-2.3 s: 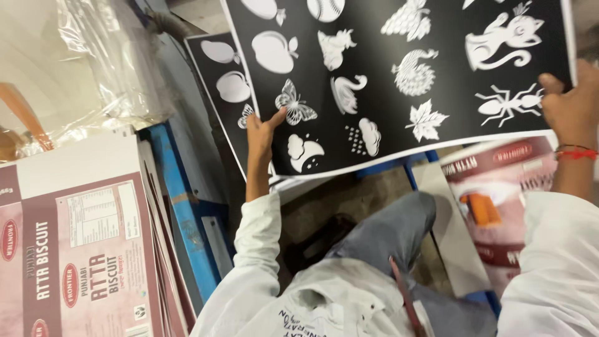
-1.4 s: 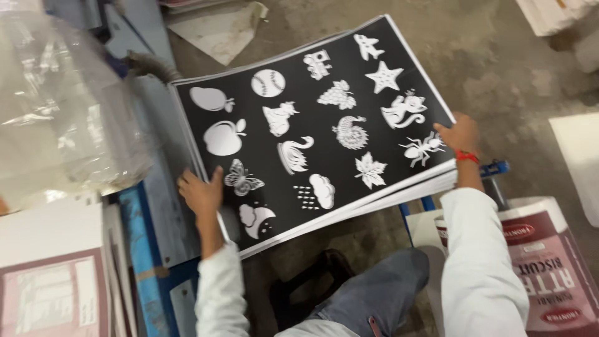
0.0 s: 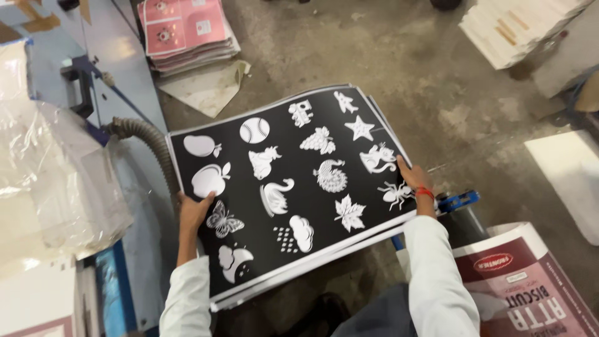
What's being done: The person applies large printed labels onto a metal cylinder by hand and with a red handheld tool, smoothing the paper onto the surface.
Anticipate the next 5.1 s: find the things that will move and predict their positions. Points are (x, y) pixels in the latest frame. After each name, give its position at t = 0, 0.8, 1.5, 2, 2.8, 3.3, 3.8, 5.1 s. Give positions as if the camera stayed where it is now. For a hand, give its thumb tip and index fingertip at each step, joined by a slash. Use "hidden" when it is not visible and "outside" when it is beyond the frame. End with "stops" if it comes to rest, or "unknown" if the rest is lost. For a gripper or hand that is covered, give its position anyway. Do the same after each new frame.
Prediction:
black sheets with white pictures: (295, 178) (289, 177) (284, 167) (472, 250) stops
roll of biscuit labels on metal cylinder: (519, 290) (519, 290) (519, 290) (519, 290) (530, 299) (532, 295) (537, 305) (522, 289)
left hand: (213, 192)/(178, 190) (209, 184)/(172, 188) (203, 176)/(163, 181) (431, 220)/(433, 196) (579, 306)/(588, 288) (563, 308)/(560, 293) outside/(594, 308) (520, 283)/(558, 286)
right hand: (397, 157)/(411, 169) (346, 169)/(352, 145) (363, 301)/(363, 297) outside outside outside outside outside

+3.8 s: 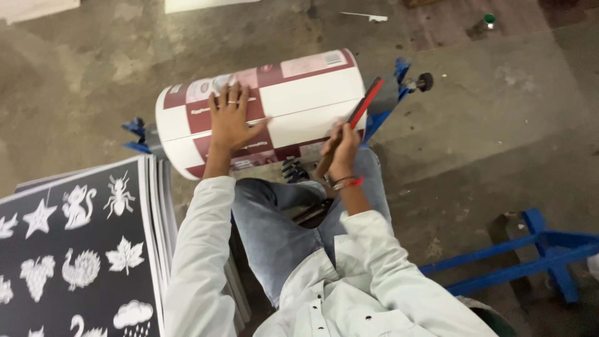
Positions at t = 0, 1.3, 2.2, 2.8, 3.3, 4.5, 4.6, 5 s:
red knife with wooden handle: (350, 127) (342, 137) (312, 143) (338, 137) (290, 164) (349, 124) (345, 129) (278, 166)
roll of biscuit labels on metal cylinder: (260, 114) (249, 120) (255, 117) (251, 120) stops
bunch of cut biscuit label sheets: hidden (239, 99) (225, 72) (232, 92) (246, 97) (231, 97) (236, 96) (243, 93)
left hand: (267, 119)/(245, 87) (224, 134)/(222, 111) (215, 80)/(216, 70) (225, 126)/(217, 102) (259, 143)/(238, 105) (232, 144)/(218, 111) (244, 139)/(223, 103) (228, 124)/(225, 96)
right hand: (341, 125)/(331, 129) (341, 131)/(333, 136) (313, 143)/(308, 152) (335, 136)/(328, 142) (291, 146)/(286, 155) (346, 122)/(340, 127) (339, 127)/(332, 133) (270, 155)/(269, 165)

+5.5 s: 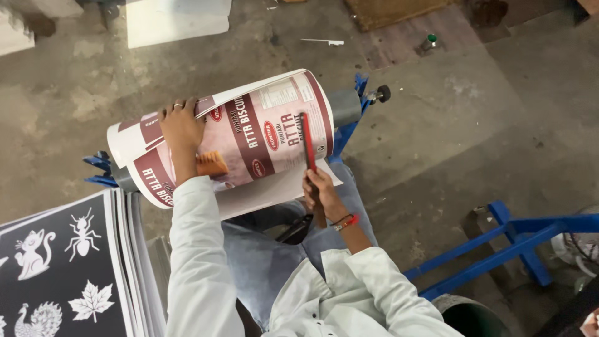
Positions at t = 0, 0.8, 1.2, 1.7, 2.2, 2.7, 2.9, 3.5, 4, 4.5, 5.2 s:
red knife with wooden handle: (312, 168) (325, 135) (301, 160) (265, 166) (322, 149) (325, 143) (268, 182) (300, 169) (323, 158) (310, 144) (259, 187)
bunch of cut biscuit label sheets: (213, 101) (210, 101) (217, 116) (207, 106) (205, 110) (211, 120) (218, 115) (209, 110) (204, 120) (213, 114) (213, 117)
left hand: (200, 117)/(194, 98) (198, 114)/(196, 98) (219, 146)/(207, 118) (186, 130)/(187, 107) (197, 135)/(192, 111) (209, 157)/(202, 129) (222, 159)/(207, 127) (190, 120)/(188, 107) (192, 162)/(186, 136) (204, 139)/(196, 113) (199, 157)/(187, 127)
right hand: (309, 171)/(304, 178) (322, 132)/(317, 139) (299, 151)/(294, 158) (266, 172)/(265, 183) (319, 152)/(315, 159) (316, 142)/(311, 149) (266, 168)/(263, 178) (296, 169)/(293, 178) (319, 158)/(314, 166) (302, 143)/(297, 149) (251, 182)/(254, 194)

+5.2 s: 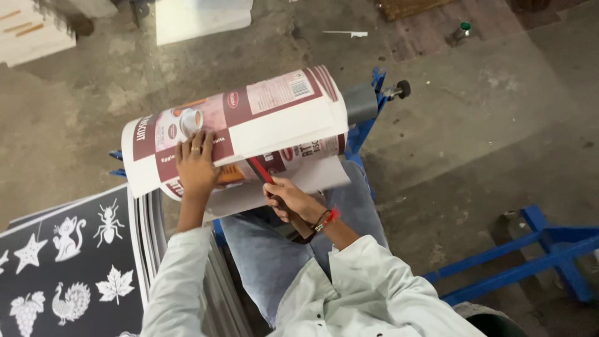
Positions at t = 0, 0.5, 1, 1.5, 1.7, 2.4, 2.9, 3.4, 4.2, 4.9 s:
red knife with wooden handle: (273, 187) (327, 192) (338, 180) (261, 196) (269, 182) (329, 170) (346, 170) (255, 193) (330, 171) (359, 127)
bunch of cut biscuit label sheets: (232, 117) (225, 102) (220, 127) (232, 121) (230, 118) (224, 118) (221, 120) (237, 121) (227, 125) (229, 124)
left hand: (219, 156)/(207, 127) (208, 111)/(208, 98) (215, 166)/(208, 143) (228, 167)/(219, 137) (228, 157)/(211, 130) (215, 149)/(208, 124) (203, 154)/(202, 128) (226, 156)/(224, 130) (223, 167)/(220, 137) (224, 163)/(221, 136)
right hand: (266, 182)/(269, 194) (324, 195)/(321, 203) (337, 176)/(331, 183) (259, 187)/(259, 197) (261, 180)/(264, 191) (327, 176)/(321, 183) (343, 170)/(338, 176) (257, 184)/(255, 192) (328, 171)/(321, 179) (361, 127)/(369, 134)

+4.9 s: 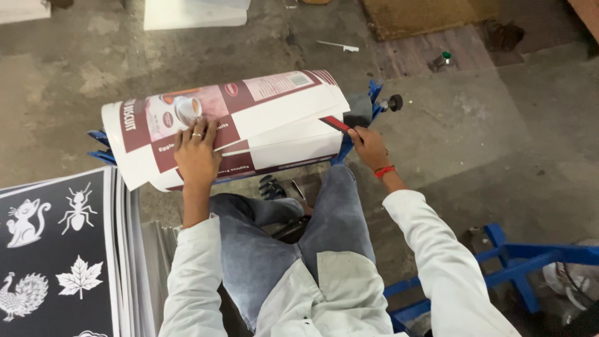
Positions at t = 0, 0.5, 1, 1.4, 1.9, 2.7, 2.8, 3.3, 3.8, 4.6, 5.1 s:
red knife with wooden handle: (348, 130) (364, 142) (356, 151) (363, 153) (368, 157) (348, 149) (348, 154) (353, 146) (308, 169) (316, 223) (309, 269)
roll of biscuit labels on metal cylinder: (236, 140) (237, 141) (236, 144) (238, 144) (238, 144) (235, 141) (237, 141) (237, 142) (238, 146) (241, 158) (242, 168)
bunch of cut biscuit label sheets: (225, 112) (224, 114) (225, 116) (225, 114) (226, 115) (222, 114) (224, 113) (227, 114) (225, 118) (227, 118) (231, 123)
left hand: (215, 151)/(215, 122) (215, 151)/(215, 124) (214, 149)/(214, 122) (214, 143)/(215, 117) (212, 142)/(213, 117) (210, 144)/(213, 118) (211, 146)/(213, 120) (212, 146)/(215, 120) (210, 146)/(215, 121) (214, 153)/(217, 126) (220, 166)/(223, 137)
right hand: (350, 131)/(357, 138) (345, 142)/(353, 144) (351, 148)/(357, 150) (365, 152)/(370, 157) (373, 157)/(370, 167) (344, 153)/(354, 153) (344, 159)/(354, 157) (346, 153)/(361, 155) (316, 174)/(308, 147) (324, 235)/(322, 224) (326, 259)/(324, 246)

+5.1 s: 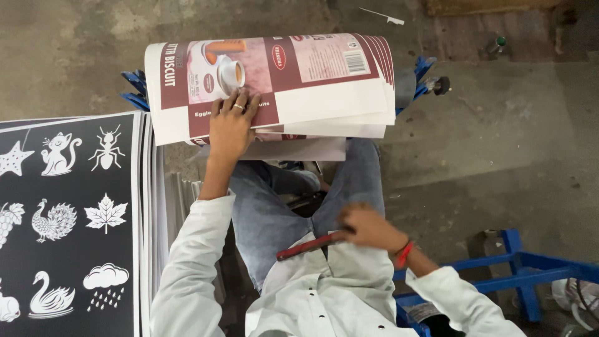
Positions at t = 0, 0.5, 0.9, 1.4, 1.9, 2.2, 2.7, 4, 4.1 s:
roll of biscuit labels on metal cylinder: (271, 131) (271, 115) (226, 108) (175, 101) stops
bunch of cut biscuit label sheets: (267, 82) (271, 99) (280, 112) (310, 129) (309, 132) (298, 117) (273, 155) (287, 117) (298, 124)
left hand: (249, 126)/(257, 96) (248, 160)/(257, 127) (251, 183)/(261, 159) (202, 160)/(186, 152) (143, 160)/(185, 146) (202, 191)/(240, 175) (199, 220)/(200, 216) (173, 138)/(192, 134) (181, 139)/(198, 135)
right hand: (340, 235)/(340, 222) (410, 120)/(386, 127) (372, 142)/(370, 132) (412, 183)/(409, 170) (409, 161)/(402, 153) (332, 182)/(323, 178) (333, 285)/(325, 288) (406, 116)/(400, 101) (413, 113)/(402, 100)

